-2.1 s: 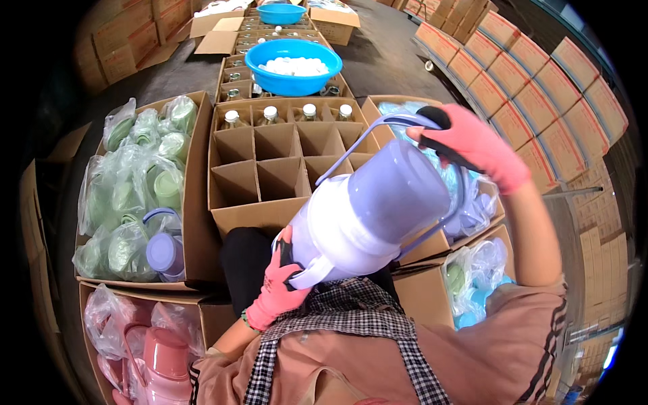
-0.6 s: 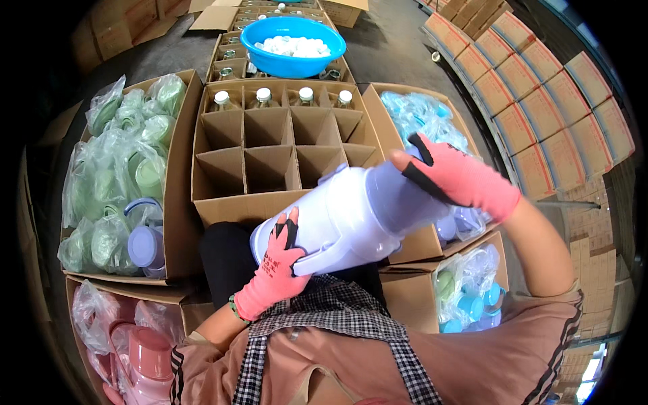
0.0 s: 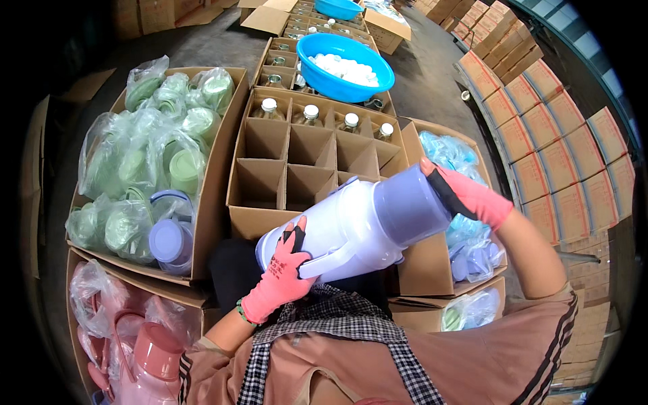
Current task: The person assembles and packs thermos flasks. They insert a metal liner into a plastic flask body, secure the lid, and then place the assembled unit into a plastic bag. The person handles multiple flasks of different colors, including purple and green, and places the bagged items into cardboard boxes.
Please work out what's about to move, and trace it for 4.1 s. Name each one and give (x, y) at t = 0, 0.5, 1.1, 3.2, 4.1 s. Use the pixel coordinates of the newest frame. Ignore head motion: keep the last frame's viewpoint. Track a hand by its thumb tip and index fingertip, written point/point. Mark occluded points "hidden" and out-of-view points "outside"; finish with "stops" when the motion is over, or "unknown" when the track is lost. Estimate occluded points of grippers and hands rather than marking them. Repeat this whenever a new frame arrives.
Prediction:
purple thermos body: (342, 231) (349, 231) (311, 238) (323, 247) (323, 247)
purple thermos base lid: (266, 251) (283, 259) (331, 186) (283, 136) (295, 142)
left hand: (313, 275)/(310, 265) (326, 274)/(324, 261) (332, 301)/(345, 281) (284, 164)/(277, 156) (279, 158)/(283, 156)
right hand: (421, 166)/(414, 187) (442, 217)/(458, 173) (330, 315)/(324, 307) (384, 131)/(374, 139) (379, 125)/(388, 122)

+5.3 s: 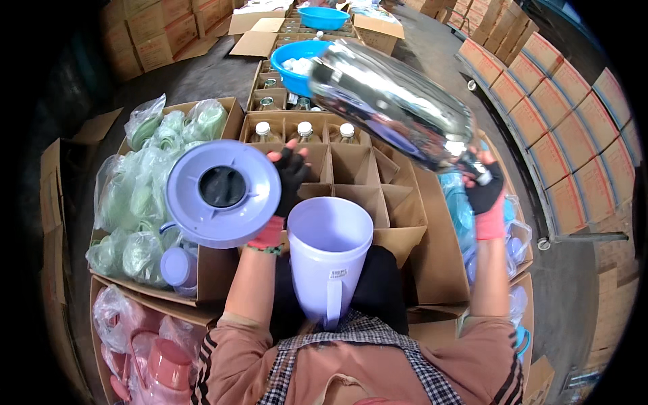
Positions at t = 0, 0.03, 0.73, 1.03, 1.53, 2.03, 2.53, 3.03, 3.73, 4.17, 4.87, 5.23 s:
purple thermos body: (328, 261) (328, 261) (328, 261) (318, 273) (327, 276) (327, 276) (332, 287) (333, 293) (341, 285) (325, 289) (316, 293) (319, 299)
purple thermos base lid: (223, 192) (226, 193) (229, 227) (226, 242) (277, 185) (320, 222) (323, 233) (322, 235) (331, 231) (318, 234) (345, 256) (333, 263)
silver flask liner: (393, 104) (380, 104) (318, 183) (309, 210) (323, 240) hidden hidden hidden hidden hidden hidden hidden
left hand: (246, 170)/(274, 155) (250, 168)/(281, 155) (246, 205)/(261, 198) (246, 221)/(263, 214) (233, 192)/(225, 176) (299, 247)/(286, 204) (300, 281)/(302, 242) (314, 288)/(317, 257) (331, 270)/(309, 226) (292, 232)/(284, 205) (299, 226)/(323, 233) (292, 225)/(307, 234)
right hand: (482, 152)/(471, 151) (472, 153)/(459, 152) (351, 177)/(360, 145) (334, 234)/(333, 191) (367, 154)/(332, 165) (361, 202)/(342, 198) (360, 274)/(359, 240) (357, 278)/(355, 247) (377, 193)/(350, 188) (360, 199)/(341, 200) (353, 262)/(351, 258) (322, 268)/(330, 260)

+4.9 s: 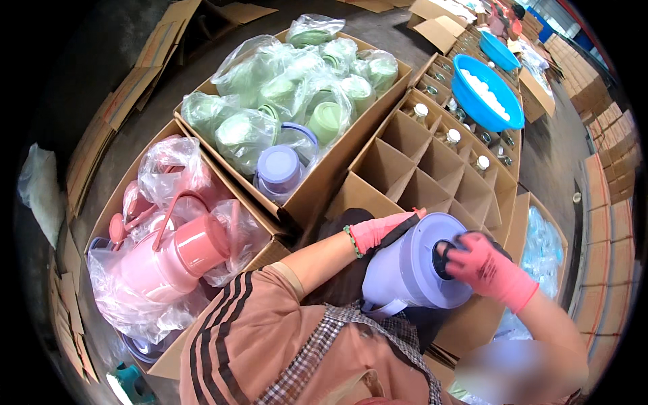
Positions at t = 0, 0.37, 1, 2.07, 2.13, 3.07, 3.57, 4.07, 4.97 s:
purple thermos body: (390, 273) (385, 280) hidden hidden hidden (408, 288) (408, 288) (406, 269) (436, 275)
purple thermos base lid: (438, 260) (422, 259) hidden hidden hidden (446, 257) (446, 257) (442, 257) (510, 216)
clear plastic bag: hidden hidden (486, 395) (483, 400) (479, 398) (489, 263) (449, 188) (426, 228) (447, 249)
left hand: (422, 210)/(433, 230) (412, 204)/(419, 221) unknown
right hand: (456, 268)/(457, 264) (425, 256)/(432, 255) (488, 403)/outside (495, 379)/(508, 375) (484, 384)/(494, 381) (553, 295)/(549, 274) (459, 237)/(458, 222) (439, 275)/(440, 265) (477, 303)/(489, 278)

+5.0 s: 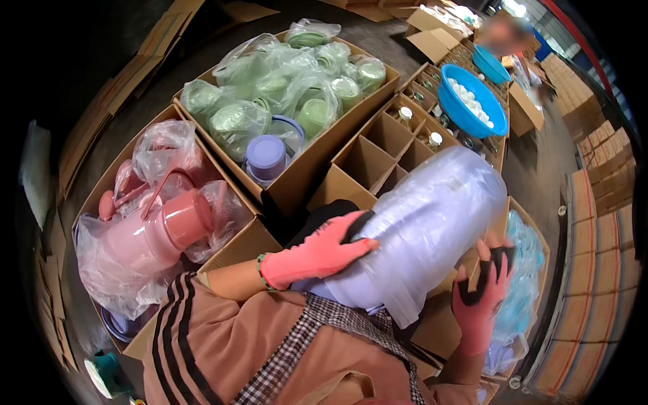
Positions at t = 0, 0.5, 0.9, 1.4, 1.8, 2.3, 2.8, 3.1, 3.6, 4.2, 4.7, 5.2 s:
purple thermos body: (405, 243) (437, 217) (447, 229) hidden hidden hidden hidden hidden (262, 78) (237, 127) stops
purple thermos base lid: (471, 180) hidden hidden hidden hidden hidden hidden hidden (206, 120) hidden hidden hidden
clear plastic bag: (420, 233) (472, 212) (427, 240) hidden hidden hidden hidden hidden (268, 82) (247, 137) hidden hidden
green thermos body: (239, 124) (239, 124) (239, 124) (239, 124) (239, 124) (233, 111) (240, 101) (167, 83) (87, 161) (115, 166) (165, 81) (482, 160)
green thermos base lid: hidden hidden hidden hidden hidden hidden hidden (234, 92) (121, 130) hidden hidden hidden
clear plastic bag: (241, 129) (241, 129) (241, 129) (241, 129) (241, 129) (233, 116) (243, 107) (176, 82) (93, 151) (114, 149) (160, 79) (482, 163)
left hand: (374, 244)/(370, 219) (317, 217)/(321, 219) (386, 260)/(394, 177) (423, 182)/(425, 159) (307, 135)/(295, 117) (252, 122)/(232, 99) (216, 87)/(216, 89) (80, 112)/(87, 101) (53, 226)/(61, 221) (79, 232)/(81, 223) (53, 137)/(73, 90) (512, 95)/(504, 48)
right hand: (451, 284)/(462, 259) (489, 214)/(507, 204) unknown

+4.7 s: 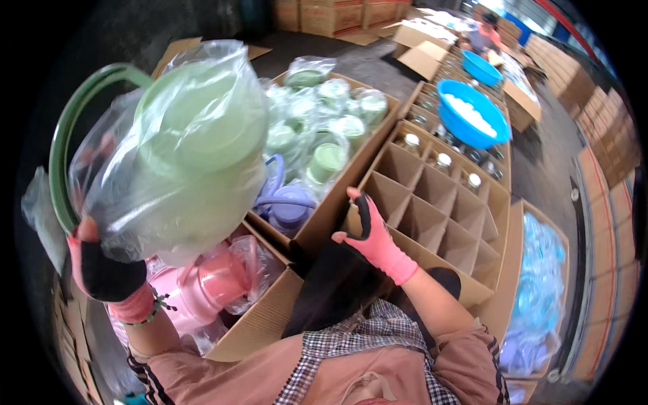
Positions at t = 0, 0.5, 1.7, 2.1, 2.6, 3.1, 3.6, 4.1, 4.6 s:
green thermos body: (187, 157) (517, 209) (447, 330) (445, 299) (442, 302) (479, 239) (403, 281) (409, 278) (419, 277)
green thermos base lid: hidden hidden (363, 300) (368, 289) (375, 276) (473, 142) (432, 237) (434, 230) (441, 230)
clear plastic bag: (182, 157) (500, 204) (386, 292) (368, 259) (377, 262) (372, 283) (358, 284) (377, 285) (377, 285)
left hand: (82, 221)/(92, 171) (512, 210)/(509, 128) (444, 284)/(448, 270) (394, 263)/(393, 245) (409, 312)/(420, 286) (380, 329)/(390, 329) (356, 297)/(359, 285) (412, 179)/(411, 168) (422, 227)/(423, 206)
right hand: (334, 236)/(351, 193) (472, 251)/(476, 231) (508, 311)/(507, 265) (533, 328)/(536, 281) (445, 342)/(461, 305) (529, 277)/(535, 265) (388, 324)/(394, 313) (453, 241)/(460, 233) (472, 228)/(465, 227)

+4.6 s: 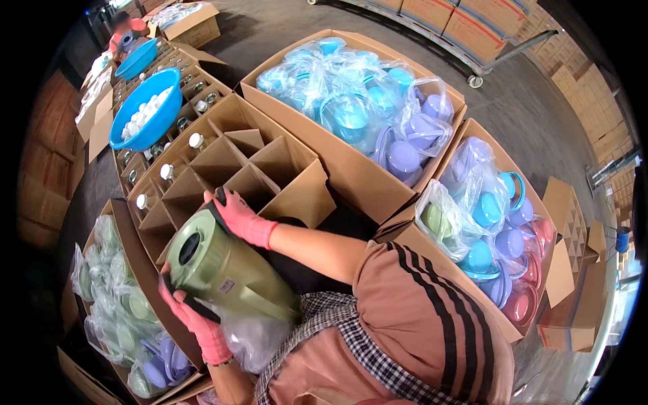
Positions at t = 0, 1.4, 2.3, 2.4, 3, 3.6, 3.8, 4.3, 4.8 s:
silver flask liner: (199, 144) (199, 144) (182, 138) (173, 124) (113, 231) (176, 246) (190, 257) (200, 263) hidden
green thermos body: (241, 281) (250, 260) (250, 260) (250, 260) (250, 260) (250, 260) (238, 275) (214, 290) (214, 290)
green thermos base lid: (192, 249) (167, 223) (159, 223) (150, 230) (127, 320) (153, 305) (159, 303) (166, 237) (195, 258)
left hand: (174, 291)/(164, 268) (170, 245)/(172, 237) (157, 250)/(158, 239) (151, 257)/(151, 242) (125, 269)/(121, 255) (174, 279)/(172, 271) (161, 280)/(166, 265) (170, 276)/(131, 245) (181, 300)/(170, 271)
right hand: (202, 203)/(213, 197) (210, 153)/(213, 150) (181, 116)/(187, 95) (181, 85)/(193, 66) (199, 236)/(182, 187) (202, 237)/(183, 200) (216, 252)/(204, 232) (171, 182)/(166, 193) (208, 227)/(195, 221)

